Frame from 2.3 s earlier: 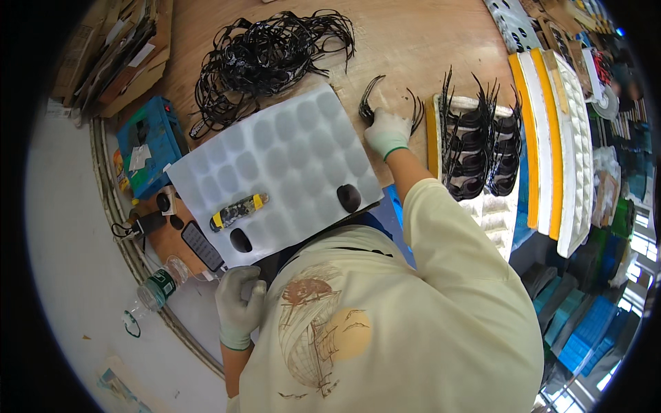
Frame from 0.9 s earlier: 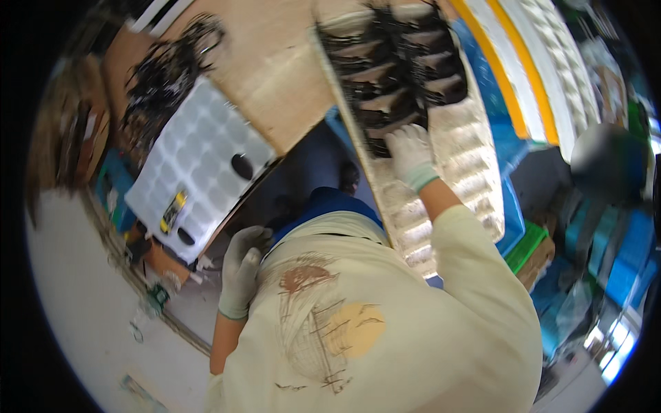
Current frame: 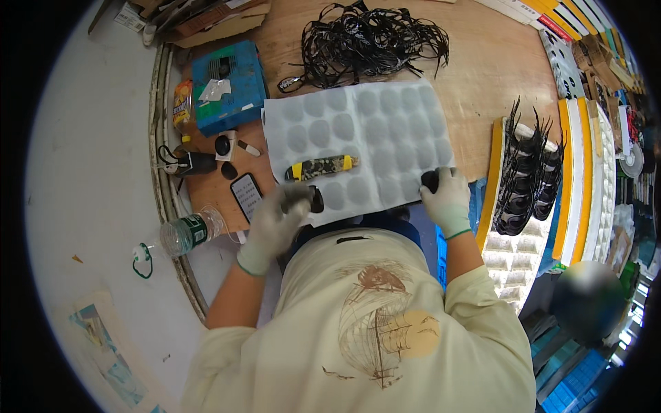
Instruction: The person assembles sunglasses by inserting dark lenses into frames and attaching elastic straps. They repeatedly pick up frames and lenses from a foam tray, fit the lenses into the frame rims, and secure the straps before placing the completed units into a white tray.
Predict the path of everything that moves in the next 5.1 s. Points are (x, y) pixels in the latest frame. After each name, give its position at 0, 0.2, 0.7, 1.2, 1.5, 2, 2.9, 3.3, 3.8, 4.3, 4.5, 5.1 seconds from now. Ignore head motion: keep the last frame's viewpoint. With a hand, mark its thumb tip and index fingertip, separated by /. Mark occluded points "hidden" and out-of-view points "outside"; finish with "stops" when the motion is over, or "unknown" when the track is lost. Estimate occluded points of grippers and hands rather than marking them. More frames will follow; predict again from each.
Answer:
dark sunglass lens: (430, 182) (429, 177) (456, 151) (432, 158) (428, 166) (373, 193) (398, 220) (382, 215) (340, 258) (315, 266) (336, 265) (413, 216)
dark sunglass lens: (315, 199) (315, 199) (315, 199) (315, 199) (315, 199) (315, 199) (315, 199) (315, 199) (315, 199) (315, 199) (312, 199) (349, 209)
black patterned sunglasses frame: hidden hidden hidden hidden (304, 49) (311, 225) (393, 230) (380, 222) (347, 250) (326, 257) (323, 245) (408, 196)
left hand: (306, 203)/(305, 190) (304, 69)/(296, 66) (292, 66)/(280, 54) (303, 85)/(307, 81) (305, 64)/(303, 54) (308, 221)/(316, 209) (384, 242)/(387, 226) (374, 235)/(365, 228) (348, 275)/(344, 231) (322, 276)/(325, 251) (305, 199)/(300, 196) (339, 211)/(334, 199)
right hand: (426, 188)/(439, 171) (428, 185)/(432, 172) (451, 165)/(452, 153) (431, 170)/(430, 159) (431, 174)/(431, 165) (388, 199)/(391, 181) (421, 210)/(401, 214) (399, 202)/(381, 212) (366, 264)/(368, 252) (329, 255)/(340, 228) (361, 271)/(376, 257) (413, 221)/(403, 184)

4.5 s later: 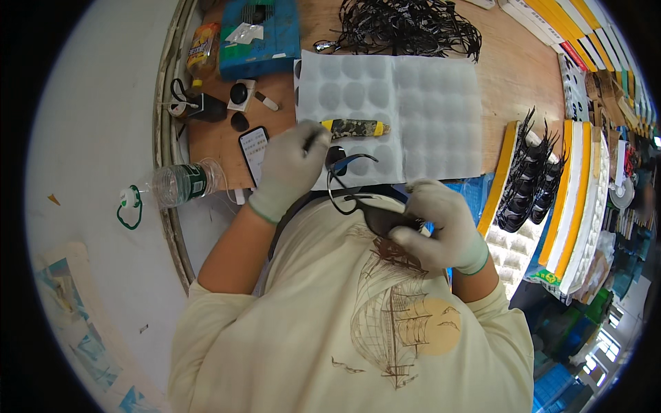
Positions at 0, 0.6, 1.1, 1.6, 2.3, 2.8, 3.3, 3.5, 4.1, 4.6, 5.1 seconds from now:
dark sunglass lens: (386, 222) (457, 185) hidden hidden hidden hidden hidden hidden hidden (481, 147) (481, 147)
dark sunglass lens: (337, 160) (377, 175) (405, 175) (386, 186) (357, 209) (369, 185) hidden hidden hidden (469, 128) (469, 128)
black patterned sunglasses frame: (360, 203) (445, 169) (416, 186) (395, 198) (374, 223) (390, 203) (497, 139) (470, 141) stops
thin white paper sheet: (391, 117) (391, 117) (391, 117) (391, 117) (391, 117) (391, 117) (391, 117) (391, 117) (471, 122) (423, 215) (472, 231)
camouflage and yellow utility knife: (350, 128) (350, 128) (350, 128) (350, 128) (350, 128) (350, 128) (353, 129) (346, 133) (349, 143) (342, 143) (348, 145)
left hand: (339, 155)/(332, 151) (378, 172)/(370, 160) (395, 160)/(402, 156) (373, 174)/(385, 164) (345, 205)/(351, 196) (378, 204)/(377, 189) (341, 138)/(340, 112) (340, 145)/(342, 119) (339, 150)/(340, 135) (330, 151)/(332, 118) (339, 163)/(342, 124)
right hand: (398, 235)/(414, 222) (448, 194)/(444, 156) (436, 189)/(420, 191) (411, 209)/(396, 206) (374, 238)/(369, 225) (395, 218)/(408, 215) (492, 140)/(493, 128) (468, 141)/(468, 133) (521, 157)/(522, 142) (423, 255)/(424, 245) (478, 241)/(479, 238)

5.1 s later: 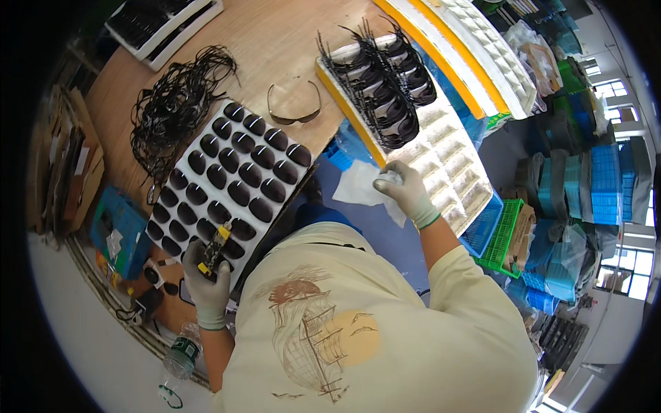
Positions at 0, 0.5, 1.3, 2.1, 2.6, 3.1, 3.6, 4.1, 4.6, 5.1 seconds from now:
thin white paper sheet: (368, 187) (341, 156) (368, 145) (369, 165) (379, 157) (379, 157) (379, 157) (379, 157) (379, 157) hidden
camouflage and yellow utility knife: (215, 249) (216, 245) (217, 244) (224, 226) (224, 227) (226, 228) (226, 220) (226, 228) (221, 238) (213, 251)
white foam tray with yellow edge: (413, 139) (410, 136) (427, 117) (427, 117) (427, 117) (427, 117) (427, 117) (427, 117) (429, 120) (423, 125)
left hand: (222, 266)/(196, 243) (227, 249)/(201, 226) (244, 236)/(222, 212) (255, 223)/(231, 204) (260, 217)/(235, 202) (257, 222)/(237, 209) (261, 205)/(242, 195) (264, 212)/(250, 200) (263, 210)/(249, 197) (245, 257)/(234, 242)
right hand: (381, 189)/(384, 182) (355, 157)/(352, 138) (385, 142)/(378, 142) (359, 147)/(369, 143) (355, 152)/(358, 158) (353, 158)/(356, 159) (365, 161)/(376, 165) (366, 143)/(371, 140) (409, 157)/(422, 149) (398, 162)/(406, 155)

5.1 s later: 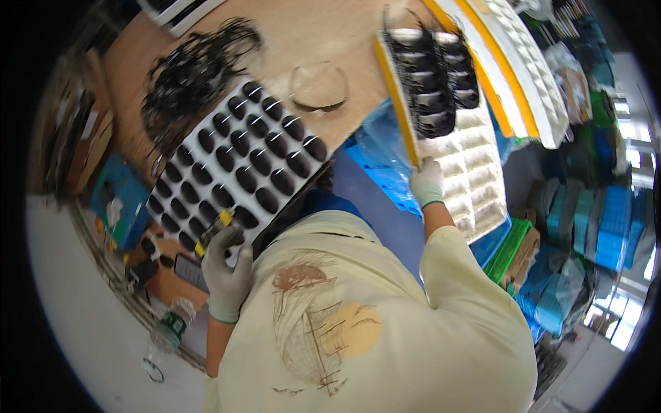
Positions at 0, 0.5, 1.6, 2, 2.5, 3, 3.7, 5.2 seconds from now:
white foam tray with yellow edge: (451, 134) (442, 115) stops
black patterned sunglasses frame: hidden hidden (135, 199) (196, 271) (241, 262) (274, 233) (283, 224) (276, 223)
dark sunglass lens: (206, 140) (206, 140) (208, 143) (212, 226) (234, 254) (268, 222) (279, 215) (273, 214)
left hand: (245, 247)/(236, 230) (211, 293)/(202, 277) (143, 192)/(143, 189) (213, 289)/(188, 252) (245, 283)/(247, 264) (272, 263)/(272, 248) (277, 249)/(278, 243) (268, 253)/(264, 240)
right hand: (419, 168)/(428, 161) (305, 169)/(308, 158) (215, 152)/(214, 140) (222, 230)/(218, 208) (249, 246)/(239, 231) (286, 215)/(280, 231) (288, 202)/(297, 224) (300, 171)/(295, 161)

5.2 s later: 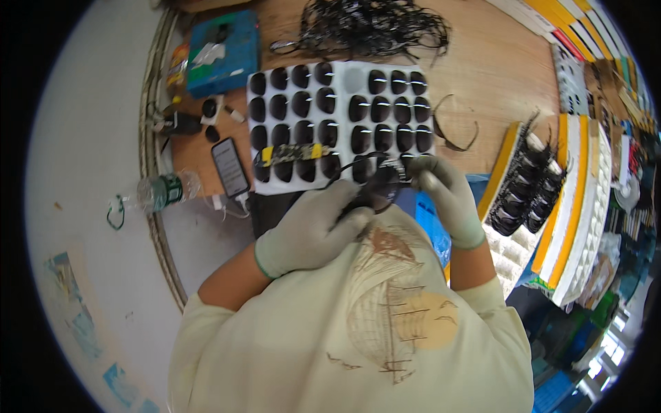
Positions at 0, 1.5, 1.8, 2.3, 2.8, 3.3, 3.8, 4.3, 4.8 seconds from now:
black patterned sunglasses frame: (374, 196) (392, 223) (383, 168) (426, 172) (391, 195) (412, 204) (418, 199) (430, 206) (445, 145)
dark sunglass lens: (382, 188) (397, 224) (392, 194) (425, 193) hidden hidden hidden hidden hidden
dark sunglass lens: (323, 73) (323, 73) (323, 69) (375, 132) (387, 182) (407, 192) (418, 193) (432, 205) hidden
left hand: (363, 215)/(360, 202) (370, 246)/(382, 214) (330, 75)/(317, 66) (365, 125)/(362, 119) (370, 181)/(375, 170) (392, 199)/(388, 193) (405, 205)/(395, 195) (420, 217)/(429, 189) (309, 51)/(294, 57)
right hand: (421, 175)/(415, 163) (386, 242)/(395, 180) (398, 221)/(391, 176) (415, 200)/(417, 167) (403, 209)/(386, 207) (423, 219)/(403, 212) (422, 213)/(414, 205) (414, 230)/(405, 203) (438, 142)/(439, 136)

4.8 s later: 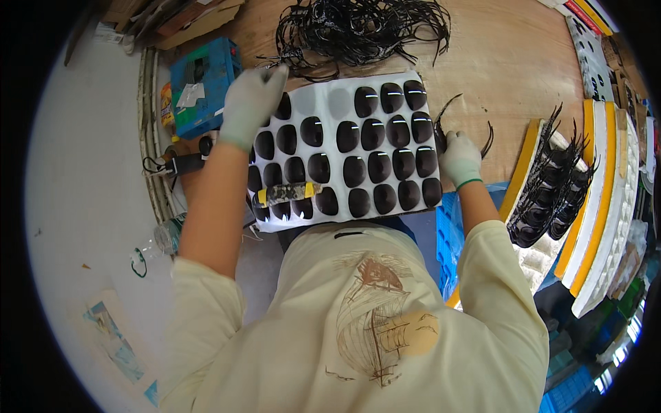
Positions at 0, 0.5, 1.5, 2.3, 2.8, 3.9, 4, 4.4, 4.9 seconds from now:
black patterned sunglasses frame: (273, 67) (271, 54) (347, 215) (397, 248) (370, 241) (378, 254) (387, 263) (385, 274) (360, 223)
dark sunglass lens: (348, 135) (348, 135) (373, 161) (406, 237) (374, 231) (388, 249) (395, 259) (387, 269) (363, 216)
left hand: (287, 78)/(275, 84) (286, 60)/(268, 49) (332, 253)/(340, 236) (390, 262)/(389, 248) (353, 253)/(359, 245) (365, 268)/(364, 256) (371, 282)/(369, 255) (378, 296)/(371, 258) (345, 245)/(343, 209)
right hand: (450, 150)/(451, 141) (374, 150)/(380, 133) (375, 169)/(372, 159) (428, 224)/(423, 206) (397, 221)/(372, 220) (395, 262)/(390, 261) (395, 281)/(391, 269) (388, 287)/(382, 279) (360, 242)/(380, 230)

